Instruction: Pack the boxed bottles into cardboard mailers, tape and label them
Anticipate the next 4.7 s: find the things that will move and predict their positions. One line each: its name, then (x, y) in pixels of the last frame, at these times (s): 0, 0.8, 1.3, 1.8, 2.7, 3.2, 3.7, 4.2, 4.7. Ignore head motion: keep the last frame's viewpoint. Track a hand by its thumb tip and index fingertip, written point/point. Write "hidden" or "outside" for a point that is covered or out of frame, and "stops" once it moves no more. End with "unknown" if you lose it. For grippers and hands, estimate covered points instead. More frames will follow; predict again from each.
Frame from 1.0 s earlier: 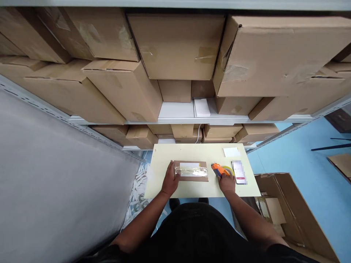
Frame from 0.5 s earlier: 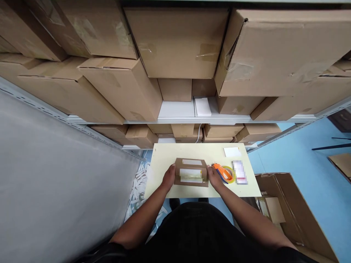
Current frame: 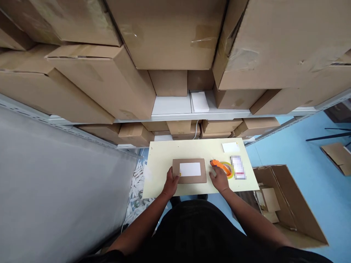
small brown cardboard mailer: (189, 171) (196, 157) (203, 157) (203, 157) (194, 163) (193, 160) (196, 156) (192, 160) (192, 158)
orange and blue tape dispenser: (222, 169) (226, 173) (228, 175) (223, 184) (207, 182) (210, 163) (205, 188) (214, 164) (205, 186)
left hand: (178, 175)/(173, 167) (210, 161)/(209, 157) (222, 163)/(220, 167) (213, 155)/(211, 155) (176, 176)/(185, 158) (190, 179)/(190, 161) (199, 174)/(193, 158) (191, 176)/(192, 160) (195, 172)/(191, 157)
right hand: (211, 172)/(211, 169) (226, 179)/(228, 183) (228, 176)/(229, 183) (225, 178)/(221, 186) (212, 174)/(206, 176) (211, 156)/(207, 160) (212, 180)/(204, 181) (213, 153)/(210, 159) (211, 179)/(204, 180)

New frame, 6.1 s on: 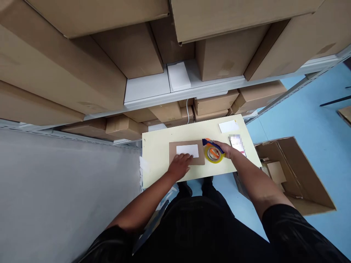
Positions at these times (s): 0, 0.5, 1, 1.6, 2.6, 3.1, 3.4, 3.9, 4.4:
small brown cardboard mailer: (187, 153) (187, 152) (186, 152) (185, 153) (185, 163) (181, 163) (181, 163) (179, 161) (179, 161)
orange and blue tape dispenser: (213, 150) (217, 174) (218, 165) (219, 154) (219, 154) (219, 154) (219, 154) (218, 154) (199, 125)
left hand: (189, 169)/(193, 156) (191, 166)/(189, 149) (191, 165)/(189, 148) (191, 165)/(187, 149) (165, 171)/(172, 166) (163, 168)/(166, 162) (159, 167)/(163, 163) (156, 167)/(158, 163) (150, 175)/(153, 173)
right hand: (213, 141)/(211, 146) (218, 162)/(214, 169) unknown

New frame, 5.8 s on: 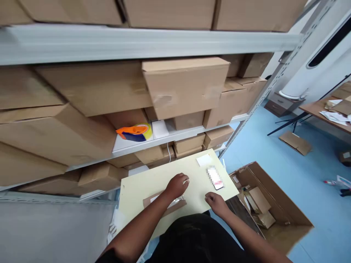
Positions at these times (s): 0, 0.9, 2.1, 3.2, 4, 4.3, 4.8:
white shipping label: (204, 160) (207, 156) (198, 158) (187, 166) (152, 198) (155, 198) (168, 193)
left hand: (187, 181)/(189, 181) (206, 161)/(206, 161) (192, 154)/(192, 156) (184, 160)/(184, 166) (126, 213)/(134, 210) (130, 213)/(137, 211) (148, 205)/(153, 206)
right hand: (206, 197)/(206, 201) (226, 183)/(223, 185) (205, 163)/(202, 162) (189, 171)/(187, 160) (153, 196)/(159, 189) (156, 196)/(160, 190) (166, 195)/(168, 191)

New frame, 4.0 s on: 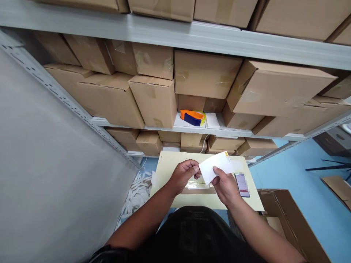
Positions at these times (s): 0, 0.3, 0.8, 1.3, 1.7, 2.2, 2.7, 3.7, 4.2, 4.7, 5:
white shipping label: (216, 167) (217, 168) (227, 170) (224, 173) (229, 174) (231, 175) (231, 175) (215, 176) (204, 176) (195, 181) (199, 182)
white label backing paper: hidden hidden hidden hidden hidden hidden hidden hidden (199, 183) (145, 196) (121, 190)
left hand: (200, 168)/(200, 170) (202, 169)/(201, 171) (213, 170)/(211, 174) (212, 173)/(211, 177) (212, 175)/(211, 180) (215, 176)/(213, 181) (213, 180)/(212, 183) (214, 183)/(213, 185) (197, 184)/(196, 185) (140, 199)/(140, 202) (125, 195)/(125, 199)
right hand: (214, 166)/(213, 164) (216, 167)/(214, 165) (221, 170)/(218, 169) (218, 175)/(215, 171) (226, 173)/(223, 168) (227, 174)/(223, 170) (228, 175)/(224, 172) (217, 178)/(216, 179) (214, 177)/(212, 181) (205, 175)/(205, 178) (204, 176)/(205, 179)

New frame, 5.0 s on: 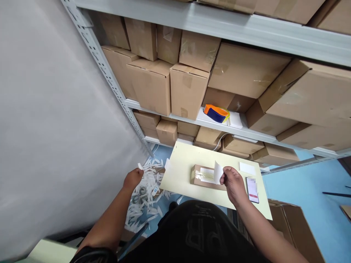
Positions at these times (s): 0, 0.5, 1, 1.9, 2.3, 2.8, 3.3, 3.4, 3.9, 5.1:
white shipping label: (218, 172) (214, 174) (215, 174) (220, 175) (217, 174) (210, 175) (209, 173) (209, 175) stops
white label backing paper: (140, 167) (142, 153) hidden hidden hidden hidden hidden hidden hidden hidden
left hand: (143, 172)/(142, 175) (145, 159)/(142, 162) (150, 155)/(148, 154) (214, 172)/(213, 174) (207, 171)/(204, 175) (202, 172)/(201, 175) (199, 170)/(194, 165) (199, 170)/(197, 167) (200, 172)/(198, 168) (198, 177)/(198, 176)
right hand: (224, 168)/(223, 171) (221, 171)/(221, 175) (222, 171)/(221, 175) (232, 177)/(230, 180) (228, 179)/(227, 187) (222, 177)/(221, 181) (221, 175)/(224, 177) (223, 175)/(223, 176) (223, 177)/(220, 176) (225, 177)/(220, 177)

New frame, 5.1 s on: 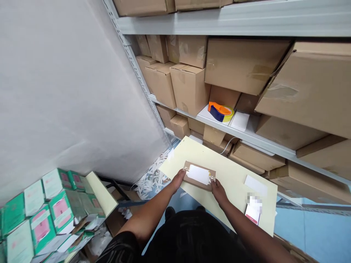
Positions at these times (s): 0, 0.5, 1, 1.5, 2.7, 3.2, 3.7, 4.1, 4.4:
small brown cardboard mailer: (199, 175) (198, 173) (225, 205) outside outside hidden hidden hidden hidden
white shipping label: (199, 174) (199, 171) (227, 203) outside hidden hidden hidden hidden hidden
left hand: (184, 168)/(188, 169) (179, 166)/(185, 163) (206, 185)/(213, 178) outside (273, 228)/(266, 227) (219, 194)/(218, 197) (152, 232)/(162, 225) outside/(92, 261) outside

